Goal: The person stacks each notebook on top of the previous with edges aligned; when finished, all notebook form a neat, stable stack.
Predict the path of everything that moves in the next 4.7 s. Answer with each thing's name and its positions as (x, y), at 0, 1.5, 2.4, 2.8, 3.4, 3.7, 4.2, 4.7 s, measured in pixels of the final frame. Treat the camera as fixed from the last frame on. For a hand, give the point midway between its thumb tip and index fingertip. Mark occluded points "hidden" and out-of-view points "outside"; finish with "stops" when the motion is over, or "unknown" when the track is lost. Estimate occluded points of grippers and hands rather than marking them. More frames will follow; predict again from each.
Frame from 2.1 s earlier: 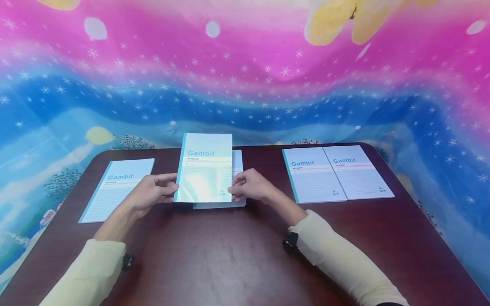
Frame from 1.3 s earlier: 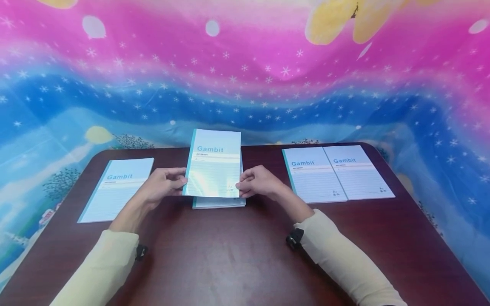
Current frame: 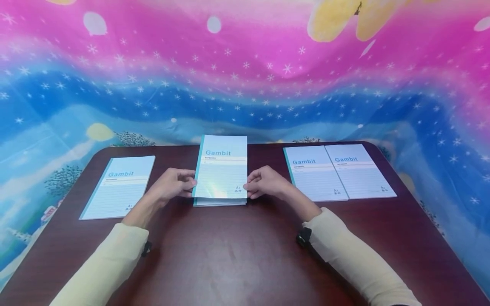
left hand: (198, 178) (197, 186) (198, 188) (198, 188) (198, 189) (198, 189) (198, 189) (194, 187)

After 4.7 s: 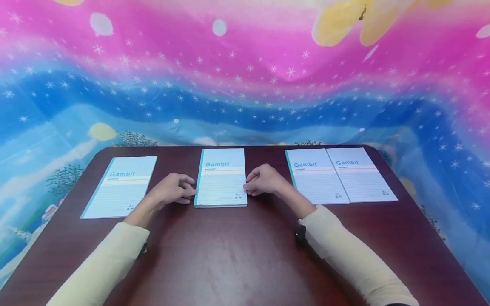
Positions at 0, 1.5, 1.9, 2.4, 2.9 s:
left hand: (196, 188) (162, 184) (154, 186) (145, 188) (133, 190)
right hand: (246, 186) (208, 185) (198, 188) (190, 192) (183, 195)

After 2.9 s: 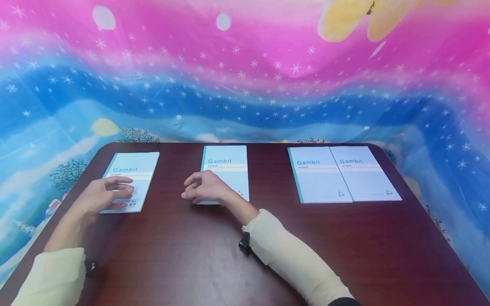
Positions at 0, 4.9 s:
left hand: (135, 186) (97, 191)
right hand: (185, 192) (150, 197)

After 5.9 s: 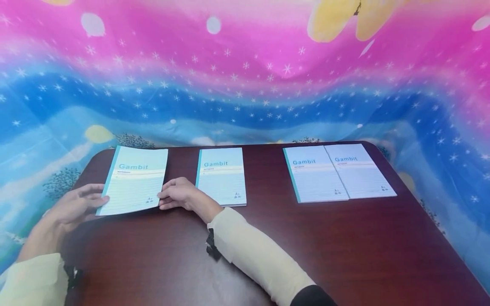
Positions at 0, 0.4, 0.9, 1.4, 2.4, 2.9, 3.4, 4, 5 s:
pale green Gambit notebook: (135, 179) (139, 177) (146, 175) (155, 174) (171, 169) (183, 166) (194, 164) (206, 166) (214, 169)
left hand: (110, 193) (116, 193) (124, 191) (133, 190) (150, 184) (160, 179) (171, 177) (183, 179) (192, 181)
right hand: (159, 193) (165, 191) (174, 188) (183, 186) (198, 182) (210, 179) (220, 179) (233, 182) (241, 185)

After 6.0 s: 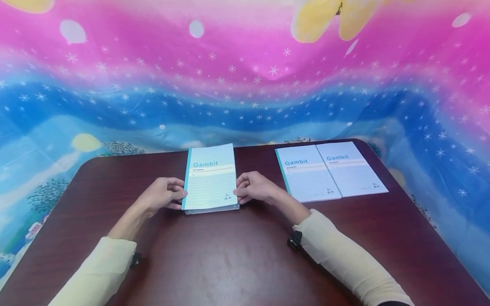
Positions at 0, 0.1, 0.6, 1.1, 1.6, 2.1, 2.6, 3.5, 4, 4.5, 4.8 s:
left hand: (188, 190) (189, 190) (189, 190) (189, 191) (189, 192) (190, 192) (189, 190) (215, 182) (238, 185) (249, 184) (256, 183)
right hand: (236, 191) (236, 191) (237, 191) (238, 193) (239, 194) (240, 194) (241, 189) (261, 176) (276, 175) (290, 174) (298, 177)

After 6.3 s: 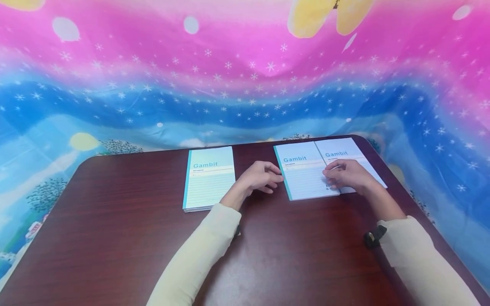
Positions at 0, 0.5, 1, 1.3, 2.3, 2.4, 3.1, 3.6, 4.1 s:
light blue Gambit notebook: (305, 169) (305, 169) (306, 169) (306, 170) (308, 180) stops
left hand: (285, 178) (292, 181) (291, 186) (291, 186) (293, 197) (293, 198) (288, 193) (289, 190) (287, 186)
right hand: (327, 173) (328, 175) (329, 179) (328, 180) (332, 192) (332, 193) (341, 192) stops

